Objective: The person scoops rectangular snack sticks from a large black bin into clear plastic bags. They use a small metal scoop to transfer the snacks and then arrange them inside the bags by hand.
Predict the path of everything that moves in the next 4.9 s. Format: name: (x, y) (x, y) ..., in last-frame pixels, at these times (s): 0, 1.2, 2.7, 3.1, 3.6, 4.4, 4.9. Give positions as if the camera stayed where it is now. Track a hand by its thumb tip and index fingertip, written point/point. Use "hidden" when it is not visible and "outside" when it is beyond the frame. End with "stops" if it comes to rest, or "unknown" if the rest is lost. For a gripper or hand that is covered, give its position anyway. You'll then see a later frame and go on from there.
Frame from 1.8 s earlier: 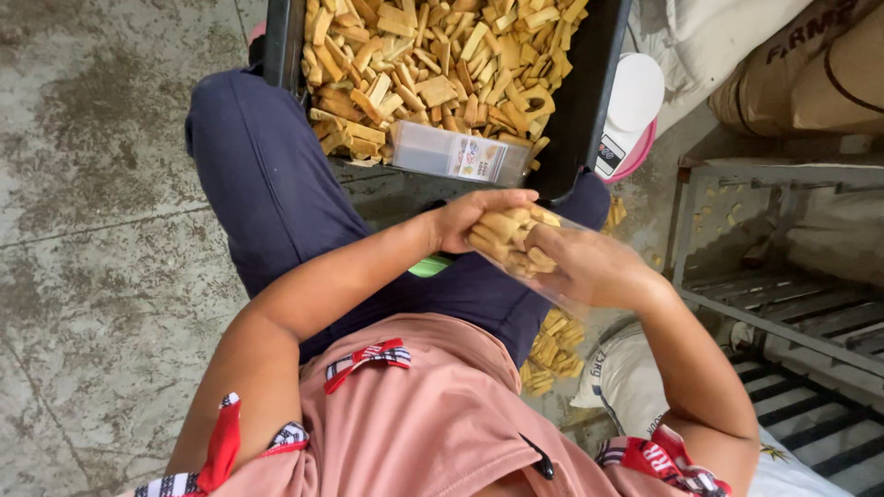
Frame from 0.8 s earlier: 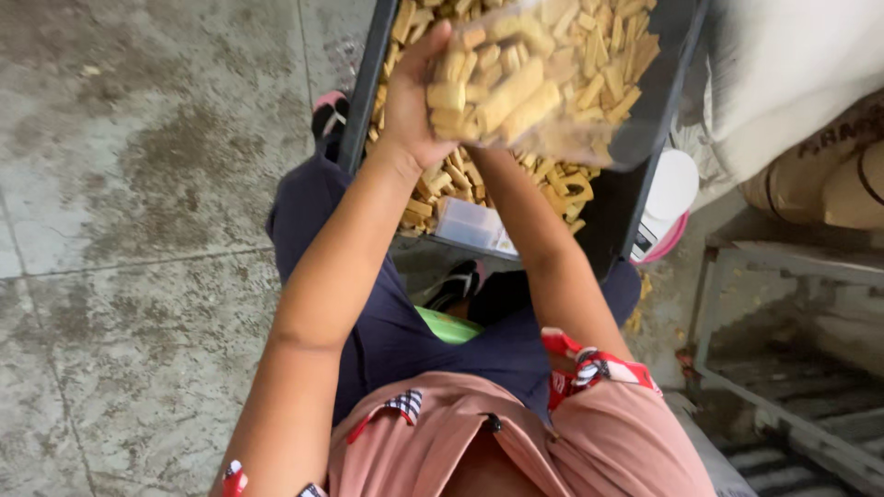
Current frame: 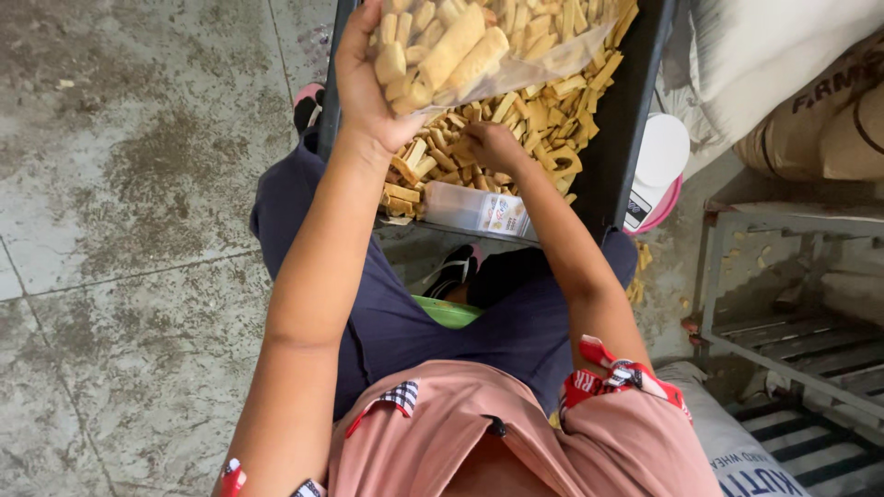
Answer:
clear plastic bag with label: (477, 48) (476, 30) (470, 14) (465, 13) (458, 12) (459, 18) (484, 55)
left hand: (369, 3)/outside outside outside outside outside outside (383, 18)/(436, 16)
right hand: (465, 143)/(462, 133) (480, 97)/(473, 99) (430, 86)/(453, 58) (437, 90)/(458, 63) (394, 63)/(399, 30) (402, 53)/(399, 27) (441, 75)/(437, 56)

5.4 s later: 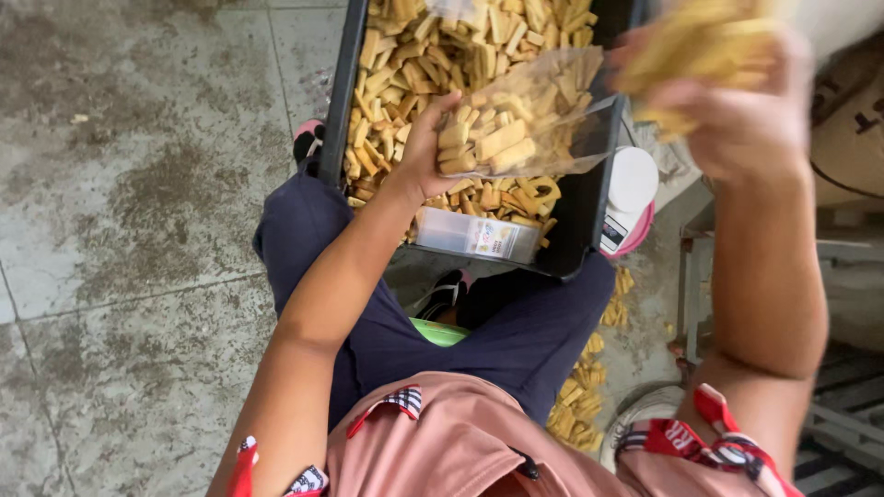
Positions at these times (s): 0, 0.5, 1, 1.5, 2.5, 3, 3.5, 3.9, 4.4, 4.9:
clear plastic bag with label: (518, 121) (534, 161) (556, 162) (656, 201) (681, 180) (681, 180) (681, 180) (681, 180) (681, 180) (653, 171)
large handful of snack sticks: (698, 58) (544, 167) (556, 168) hidden hidden hidden hidden hidden hidden hidden
golden snack stick: hidden hidden hidden hidden hidden hidden hidden (522, 190) (696, 165) hidden
left hand: (455, 89)/(492, 100) (486, 126)/(524, 139) (474, 125)/(535, 148) (474, 168)/(483, 180) (470, 212)/(461, 187) (452, 180)/(468, 162) (458, 184)/(470, 159) (460, 189)/(467, 161) (466, 198)/(471, 171) (463, 201)/(468, 171)
right hand: (654, 107)/(649, 55) (555, 208)/(534, 122) (613, 230)/(617, 218) (691, 200)/(709, 211) (701, 205)/(716, 197) (548, 199)/(550, 190) (508, 187)/(508, 179) (538, 193)/(526, 175) (689, 174)/(689, 165) (702, 180)/(696, 159)

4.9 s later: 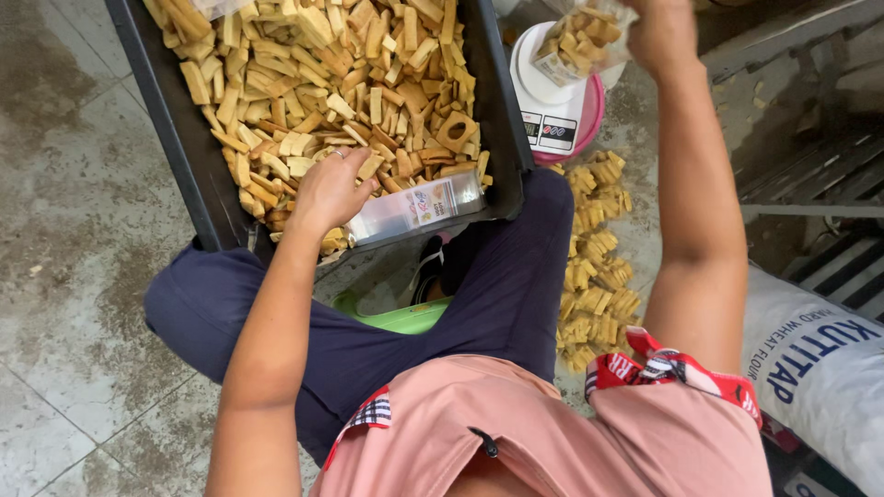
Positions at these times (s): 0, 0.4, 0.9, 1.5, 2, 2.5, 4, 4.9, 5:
clear plastic bag with label: (580, 44) (584, 44) (654, 131) (714, 204) (643, 201) (640, 164) hidden hidden hidden
clear plastic bag with label: hidden hidden hidden hidden hidden (413, 183) (456, 264) (470, 277) (470, 250)
left hand: (375, 182)/(368, 150) (379, 181)/(365, 160) (368, 188)/(378, 163) (349, 210)/(340, 179) (348, 208)/(337, 190) (354, 173)/(358, 169) (440, 293)/(440, 291) (470, 315)/(436, 300) (461, 289)/(425, 289)
right hand: (645, 25)/(626, 3) (676, 44)/(670, 37) unknown

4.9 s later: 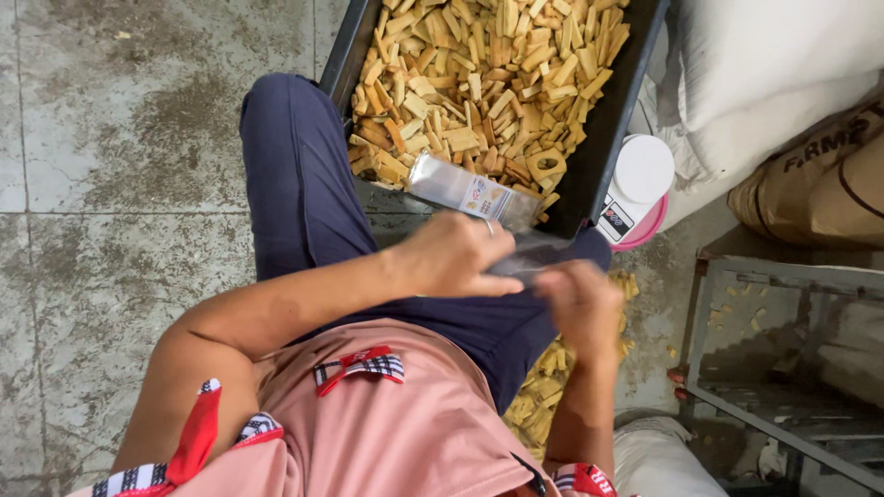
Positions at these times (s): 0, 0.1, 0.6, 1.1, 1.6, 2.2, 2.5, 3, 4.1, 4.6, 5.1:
clear plastic bag with label: (525, 258) (543, 235) (499, 189) (476, 230) (518, 271) (513, 299) (522, 300) (507, 308) (505, 64) (510, 32) (509, 45)
left hand: (514, 284)/(494, 256) (526, 256)/(495, 240) (509, 232)/(530, 199) (526, 297)/(544, 267) (483, 284)/(523, 202) (490, 295)/(514, 253) (485, 314)/(518, 221) (492, 302)/(524, 226) (416, 9)/outside outside outside
right hand: (564, 271)/(552, 274) (594, 255)/(587, 251) (511, 231)/(517, 201) (451, 211)/(454, 181) (487, 236)/(483, 216) (461, 284)/(459, 261) (460, 285)/(466, 265) (455, 293)/(451, 274) (582, 157)/(577, 142) (452, 137)/(445, 122) (662, 140)/(690, 115)

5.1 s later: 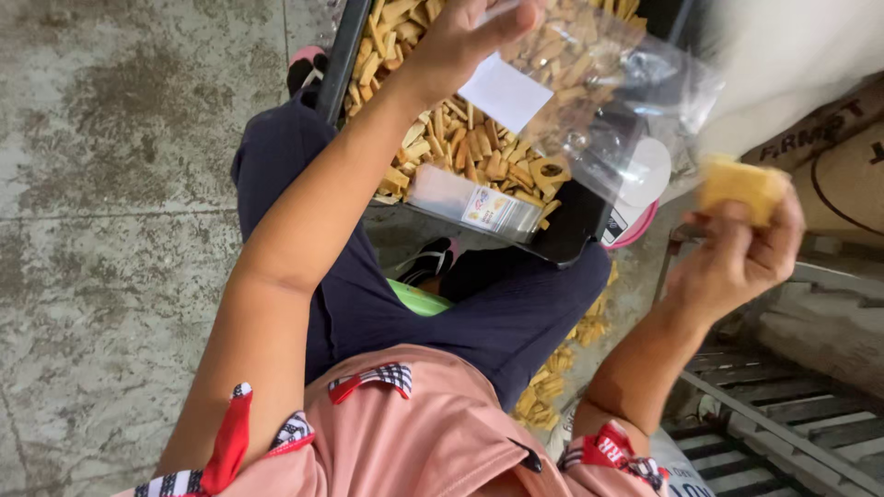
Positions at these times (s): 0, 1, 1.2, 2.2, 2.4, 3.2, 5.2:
clear plastic bag with label: (587, 97) (613, 124) (610, 83) (608, 75) (604, 83) (587, 152) hidden
small bunch of snack sticks: (740, 191) (542, 116) (532, 75) (525, 66) (515, 76) (524, 126) hidden
small bunch of snack sticks: hidden hidden hidden (471, 128) (531, 143) (506, 148) hidden
left hand: (520, 33)/outside (552, 90)/(579, 33) (527, 46)/outside (522, 38)/outside (513, 46)/outside (540, 101)/(575, 41) unknown
right hand: (725, 201)/(756, 182) (628, 134)/(629, 121) (677, 109)/(685, 95) (479, 129)/(472, 123) (541, 145)/(543, 134) (544, 178)/(530, 164) (541, 157)/(550, 140)

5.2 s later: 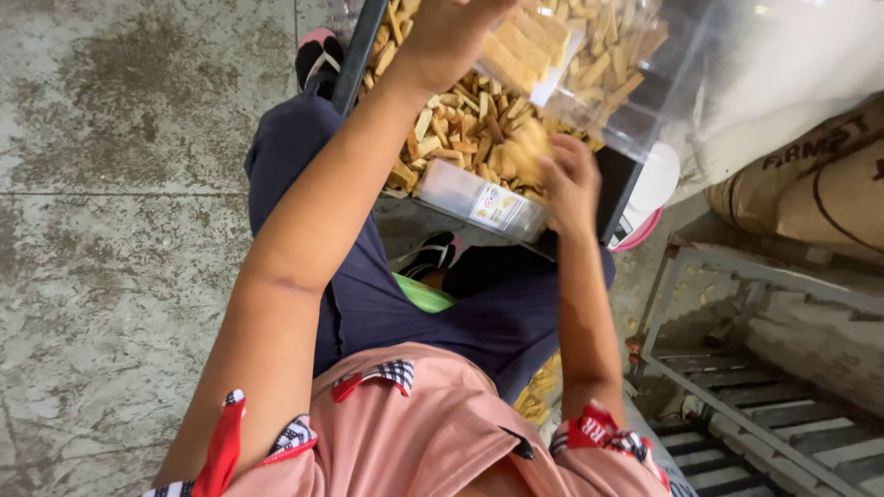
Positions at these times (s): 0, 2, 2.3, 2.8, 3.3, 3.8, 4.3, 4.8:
small bunch of snack sticks: (526, 152) outside outside outside outside outside outside outside
right hand: (556, 154)/(566, 137) (458, 68)/(456, 45) (476, 83)/(474, 74) (496, 34)/(490, 24) (426, 18)/outside (459, 26)/(472, 11) (499, 65)/(492, 39) outside

